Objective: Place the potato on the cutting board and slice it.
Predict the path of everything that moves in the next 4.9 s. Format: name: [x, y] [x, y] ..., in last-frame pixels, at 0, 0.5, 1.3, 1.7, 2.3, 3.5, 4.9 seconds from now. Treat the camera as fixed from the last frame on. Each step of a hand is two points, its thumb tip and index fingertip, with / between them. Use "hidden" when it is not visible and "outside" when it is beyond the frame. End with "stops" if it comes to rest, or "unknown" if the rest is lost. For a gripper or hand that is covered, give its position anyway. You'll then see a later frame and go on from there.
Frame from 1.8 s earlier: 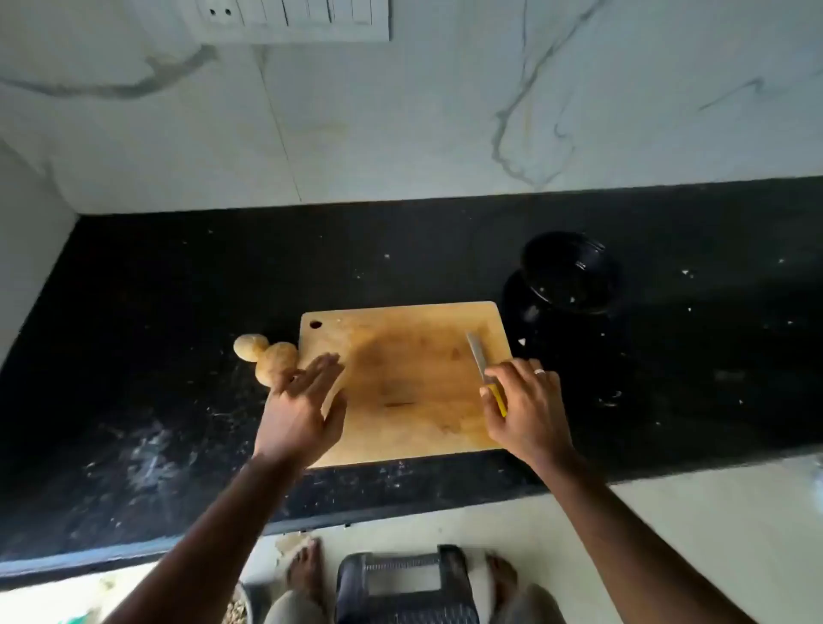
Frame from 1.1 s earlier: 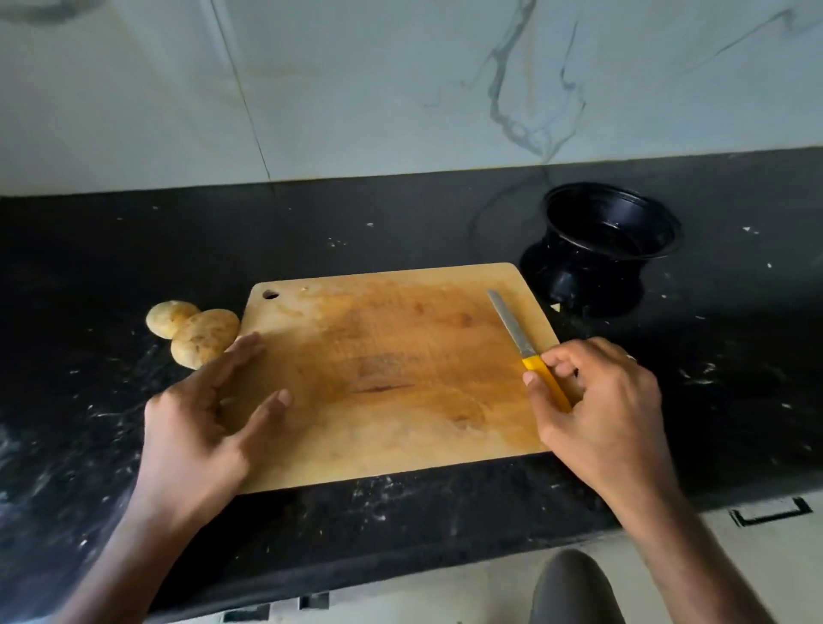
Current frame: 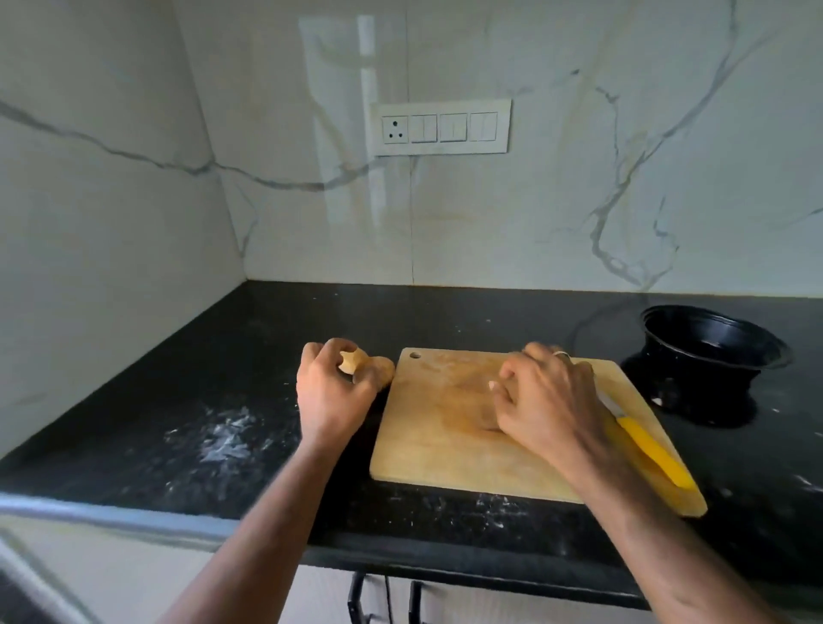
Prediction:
large brown potato: [374, 373] [375, 378] [528, 374] [516, 387] [511, 392] [512, 384] [514, 383]
yellow-handled knife: [630, 425] [630, 425] [624, 419] [611, 413] [581, 391] [566, 401] [557, 400]
left hand: [376, 363]/[361, 353] [396, 379]/[369, 359] [548, 385]/[546, 359] [536, 391]/[533, 373] [532, 411]/[533, 374] [528, 395]/[522, 362] [528, 395]/[524, 360]
right hand: [492, 384]/[506, 382] [433, 355]/[442, 362] [598, 410]/[614, 404] [606, 403]/[608, 396] [570, 388]/[570, 357] [564, 407]/[558, 369] [551, 400]/[554, 379]

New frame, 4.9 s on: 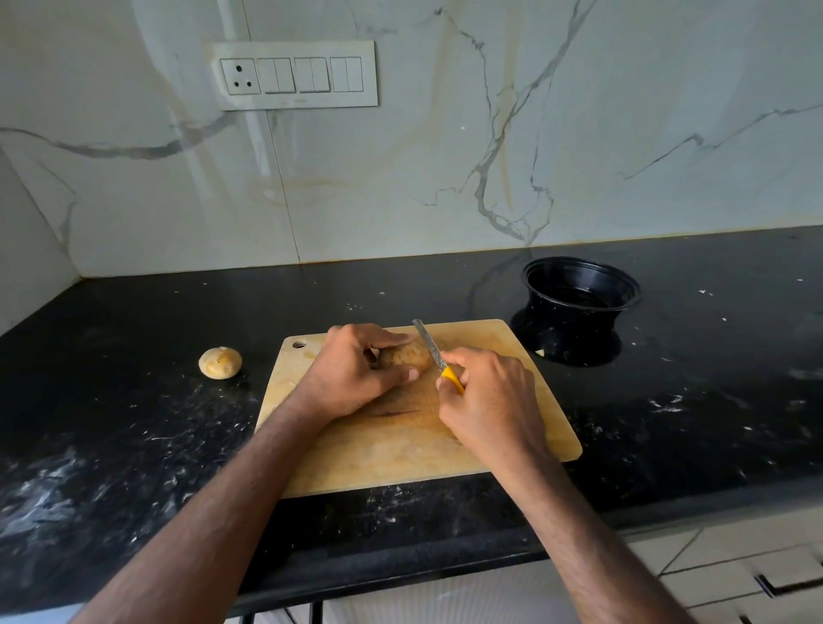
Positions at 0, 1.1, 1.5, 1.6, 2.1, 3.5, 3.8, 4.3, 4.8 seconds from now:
yellow-handled knife: [445, 369] [442, 378] [446, 395] [450, 395] [449, 371] [433, 376] [433, 381] [459, 379] [434, 365]
right hand: [437, 372]/[438, 349] [441, 384]/[436, 368] [445, 402]/[442, 388] [453, 403]/[446, 395] [446, 373]/[443, 346] [434, 381]/[427, 356] [444, 406]/[435, 384] [460, 384]/[452, 355] [433, 365]/[426, 335]

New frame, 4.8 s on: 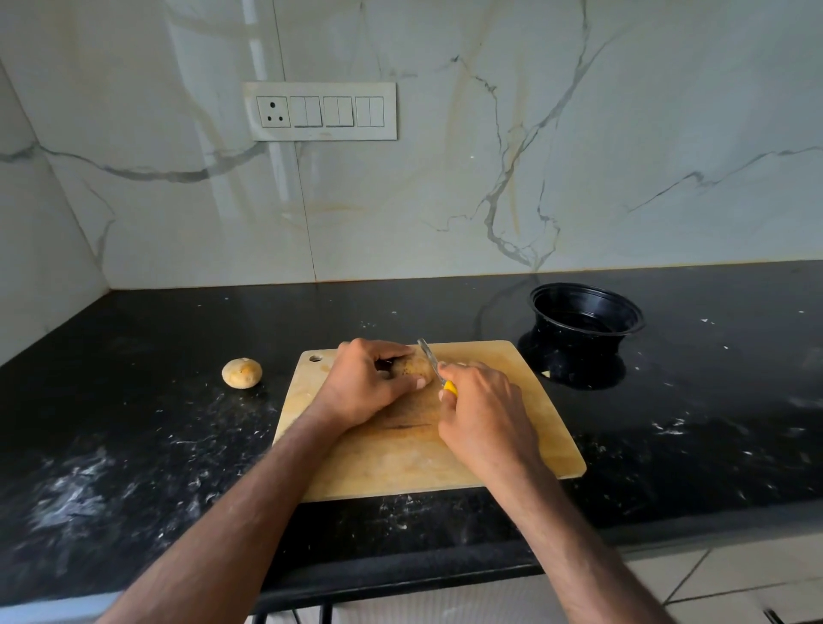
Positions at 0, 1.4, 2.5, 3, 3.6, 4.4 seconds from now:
yellow-handled knife: [445, 381] [440, 393] [441, 378] [436, 366] [432, 367] [436, 399]
right hand: [444, 381]/[438, 353] [449, 416]/[440, 392] [439, 375]/[435, 346] [435, 364]/[429, 345] [430, 372]/[428, 354] [440, 408]/[432, 384]

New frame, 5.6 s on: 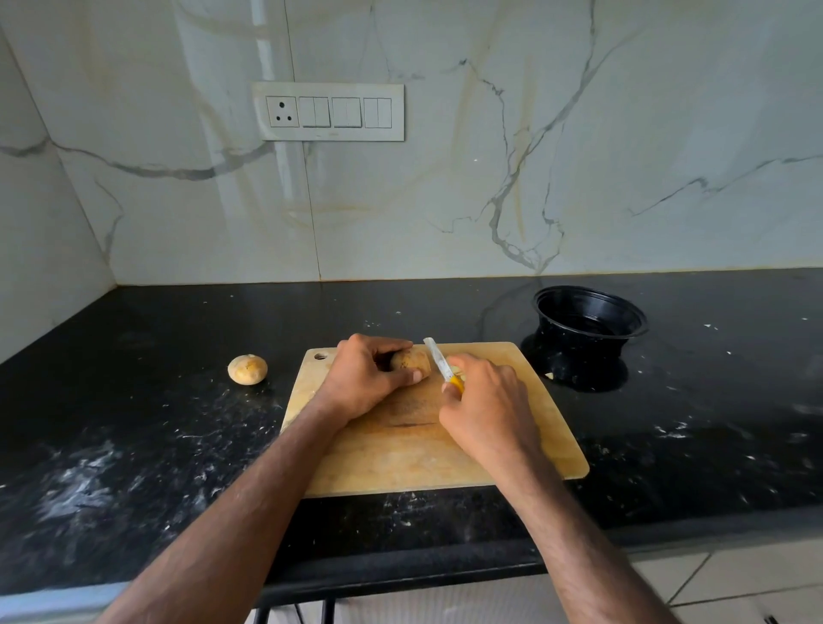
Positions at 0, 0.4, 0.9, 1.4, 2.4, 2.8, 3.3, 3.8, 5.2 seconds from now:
yellow-handled knife: [453, 377] [444, 374] [438, 365] [426, 347] [442, 382] [432, 371] [427, 361] [425, 373] [444, 376]
right hand: [448, 376]/[450, 356] [438, 372]/[436, 352] [431, 364]/[431, 344] [432, 367]/[430, 351] [437, 385]/[438, 361] [429, 370]/[428, 352] [418, 362]/[424, 348] [428, 395]/[422, 367] [440, 374]/[441, 349]

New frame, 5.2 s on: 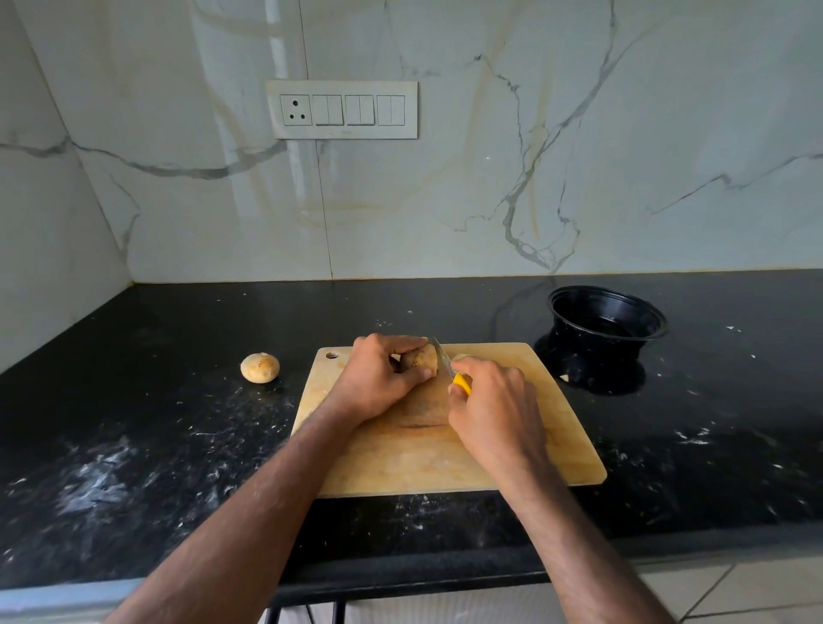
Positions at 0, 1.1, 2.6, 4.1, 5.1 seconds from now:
yellow-handled knife: [457, 377] [455, 385] [439, 365] hidden [448, 370]
left hand: [430, 368]/[423, 336] [418, 365]/[406, 333] [425, 373]/[412, 339] stops
right hand: [453, 375]/[454, 349] [453, 384]/[449, 359] [431, 364]/[433, 343] [432, 388]/[429, 366] [443, 369]/[443, 348]

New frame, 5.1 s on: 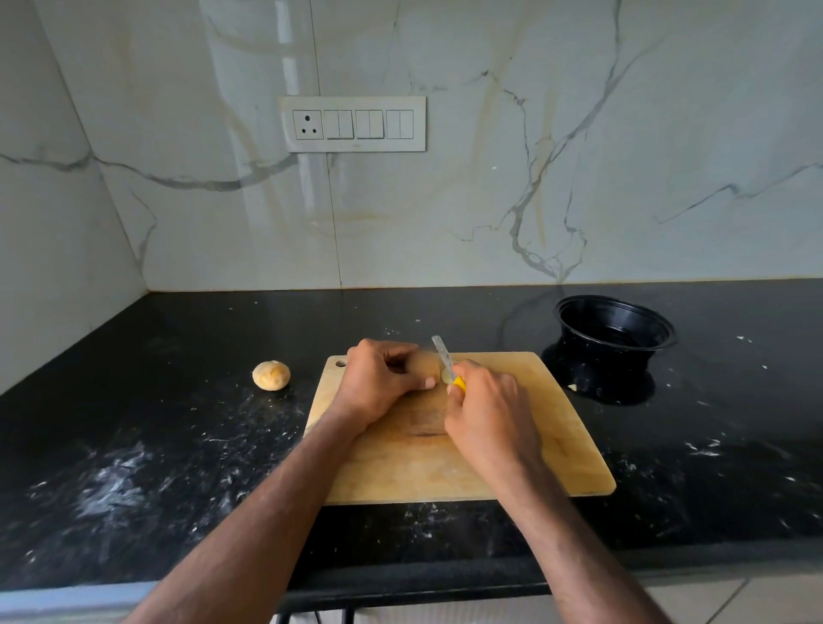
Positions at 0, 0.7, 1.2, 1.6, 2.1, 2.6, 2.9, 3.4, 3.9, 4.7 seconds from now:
yellow-handled knife: [457, 380] [447, 381] [432, 356] [433, 358] [435, 398] [437, 395] [448, 395] [453, 392] [452, 384] [448, 382]
right hand: [451, 378]/[451, 357] [446, 383]/[441, 365] [447, 386]/[439, 375] [438, 385]/[434, 374] [439, 400]/[429, 366] [441, 403]/[435, 381] [447, 399]/[441, 388] [454, 389]/[448, 379] [450, 381]/[448, 359] [442, 382]/[446, 368]

